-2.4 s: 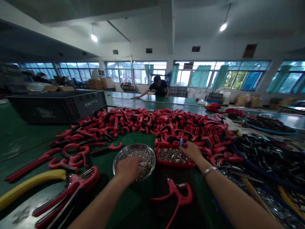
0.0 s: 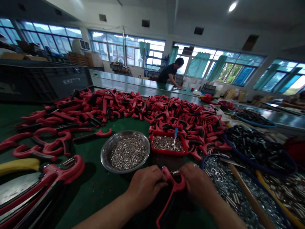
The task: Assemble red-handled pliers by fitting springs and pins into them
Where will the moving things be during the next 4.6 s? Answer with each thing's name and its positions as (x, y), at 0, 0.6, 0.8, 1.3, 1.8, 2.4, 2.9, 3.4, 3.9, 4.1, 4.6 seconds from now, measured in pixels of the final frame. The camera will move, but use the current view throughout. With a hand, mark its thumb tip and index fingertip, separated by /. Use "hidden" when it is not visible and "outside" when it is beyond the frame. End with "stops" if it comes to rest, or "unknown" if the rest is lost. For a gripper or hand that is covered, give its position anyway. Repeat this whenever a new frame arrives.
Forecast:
left hand: (165, 184)/(166, 183) (178, 168)/(175, 176) (183, 172)/(178, 179) (181, 173)/(173, 182) (175, 171)/(171, 178) (162, 173)/(164, 174) (166, 174)/(169, 175) (170, 174)/(172, 174) (171, 175)/(175, 175) (172, 175)/(176, 174) (170, 174)/(173, 175)
right hand: (187, 174)/(180, 176) (179, 178)/(174, 174) (183, 180)/(180, 179) (180, 178)/(177, 179) (180, 177)/(176, 176) (179, 180)/(173, 181) (183, 183)/(172, 180) (183, 186)/(173, 184) (184, 186)/(177, 181) (185, 187)/(178, 183) (187, 191)/(180, 187)

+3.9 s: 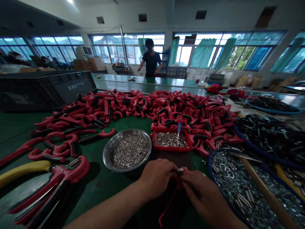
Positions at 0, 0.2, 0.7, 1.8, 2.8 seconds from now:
left hand: (173, 172)/(177, 172) (174, 172)/(178, 171) (173, 171)/(176, 172) (162, 188)/(168, 187) (177, 175)/(182, 176)
right hand: (187, 184)/(179, 178) (188, 185)/(180, 180) (191, 188)/(183, 185) (191, 190)/(183, 187) (193, 194)/(184, 190)

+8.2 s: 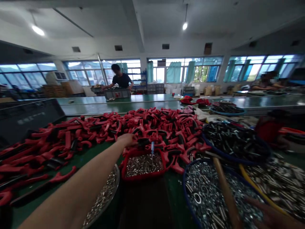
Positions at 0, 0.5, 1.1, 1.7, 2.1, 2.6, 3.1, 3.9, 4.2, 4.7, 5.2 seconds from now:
red and black pliers handle: (138, 142) (117, 142) (162, 228) (178, 210) (185, 193) (204, 184) (208, 194) (203, 181) (201, 197) (173, 224) (157, 225)
metal pin with coil spring: hidden hidden hidden hidden (213, 179) (226, 193) (243, 198) (247, 201) (241, 210) (201, 225) (184, 226)
left hand: (137, 141)/(135, 139) (113, 142)/(120, 141) outside/(157, 218) (185, 220)/(183, 220) (194, 203)/(192, 200) (206, 189)/(203, 190) (201, 197)/(201, 192) (206, 191)/(201, 187) (225, 213)/(214, 209) outside (177, 226)/outside

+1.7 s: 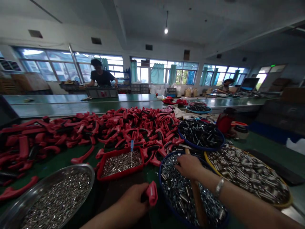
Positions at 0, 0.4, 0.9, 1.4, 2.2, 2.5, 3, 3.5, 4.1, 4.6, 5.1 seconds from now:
red and black pliers handle: (151, 194) (158, 178) (174, 169) (177, 177) (174, 167) (168, 179) (143, 205) (128, 210) outside stops
metal pin with coil spring: hidden (181, 164) (188, 172) (199, 173) (201, 175) (195, 181) (164, 198) (151, 203) (135, 216) (136, 218) (135, 222)
left hand: (155, 200)/(154, 201) (164, 185)/(163, 183) (175, 173)/(173, 174) (172, 180)/(172, 176) (175, 174)/(172, 172) (183, 186)/(178, 186) (162, 204)/(160, 207) (146, 204)/(147, 211) outside (151, 226)/outside outside
right hand: (176, 166)/(179, 165) (178, 166)/(179, 165) (189, 168)/(186, 166) (199, 174)/(194, 165) (203, 174)/(196, 167) (193, 187)/(189, 177) (166, 196)/(165, 187) (155, 200)/(154, 191) (140, 216)/(133, 206) (144, 216)/(134, 212) (142, 215)/(133, 212)

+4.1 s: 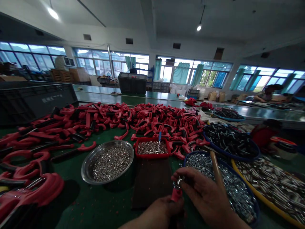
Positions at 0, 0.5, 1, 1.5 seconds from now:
metal pin with coil spring: (179, 182) (179, 184) (177, 187) (175, 188)
left hand: (185, 198)/(184, 204) (186, 196)/(184, 205) (184, 198)/(183, 205) (177, 199)/(182, 207)
right hand: (183, 183)/(177, 175) (184, 185)/(177, 180) (182, 185)/(175, 180) (193, 174)/(190, 172)

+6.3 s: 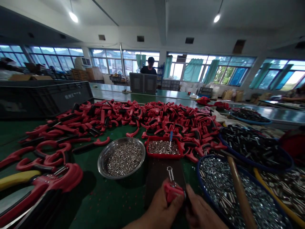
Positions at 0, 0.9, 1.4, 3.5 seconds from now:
red and black pliers handle: (172, 194) (167, 183) (169, 188) (168, 176)
metal pin with coil spring: (171, 175) (169, 171) (170, 172) (181, 181)
black and red pliers lever: (186, 199) (183, 188) (182, 194) (172, 181)
wooden-handled hammer: (240, 189) (240, 189) (240, 189) (252, 181)
left hand: (183, 194)/(181, 191) (177, 180)/(176, 184) (190, 205)/(180, 189) (168, 165)/(170, 160)
right hand: (186, 201)/(179, 203) (185, 194)/(180, 185) (183, 195)/(183, 190) (254, 183)/(244, 174)

